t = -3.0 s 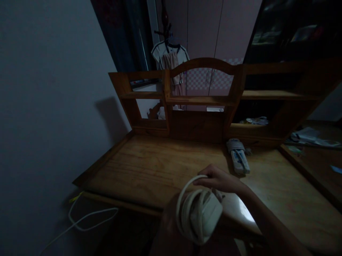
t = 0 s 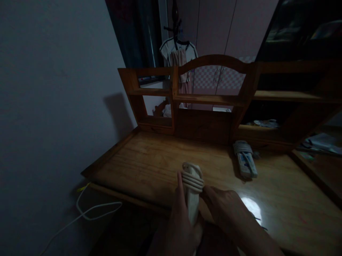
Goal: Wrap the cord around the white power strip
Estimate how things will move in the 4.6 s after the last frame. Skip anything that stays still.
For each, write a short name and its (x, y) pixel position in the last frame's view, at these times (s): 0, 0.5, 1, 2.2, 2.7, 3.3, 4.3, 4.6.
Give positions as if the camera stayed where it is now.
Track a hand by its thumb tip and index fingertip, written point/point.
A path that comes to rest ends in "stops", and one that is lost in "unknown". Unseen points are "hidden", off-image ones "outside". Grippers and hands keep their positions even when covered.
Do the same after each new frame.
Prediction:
white power strip with cord: (192, 196) (181, 184) (185, 185) (215, 217) (216, 208) (222, 191) stops
left hand: (196, 213)/(179, 178) (179, 195)/(181, 168) (180, 198)/(187, 171) (200, 230)/(209, 204) (203, 225)/(213, 194) (212, 205)/(222, 182) (212, 200)/(222, 183) (212, 201)/(222, 183)
right hand: (209, 197)/(203, 197) (205, 192)/(199, 174) (203, 198)/(200, 185) (209, 202)/(202, 195) (226, 166)/(215, 165) (232, 192)/(241, 176) (238, 193)/(242, 180) (237, 195)/(250, 184)

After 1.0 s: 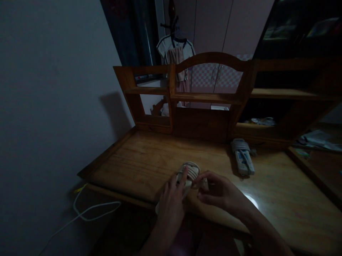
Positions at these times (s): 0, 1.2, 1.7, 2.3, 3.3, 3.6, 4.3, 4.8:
white power strip with cord: (183, 183) (213, 215) (214, 206) (220, 189) (222, 189) (222, 189) (223, 189) (243, 210)
left hand: (178, 196)/(185, 170) (198, 228)/(207, 202) (201, 223)/(211, 192) (210, 203)/(219, 180) (210, 198)/(220, 181) (210, 199)/(220, 181) (215, 200)/(219, 184) (230, 216)/(237, 206)
right hand: (200, 197)/(198, 183) (207, 200)/(200, 193) (224, 165)/(213, 164) (229, 190)/(239, 173) (235, 190)/(239, 178) (234, 192)/(247, 181) (238, 199)/(249, 187) (272, 215)/(241, 189)

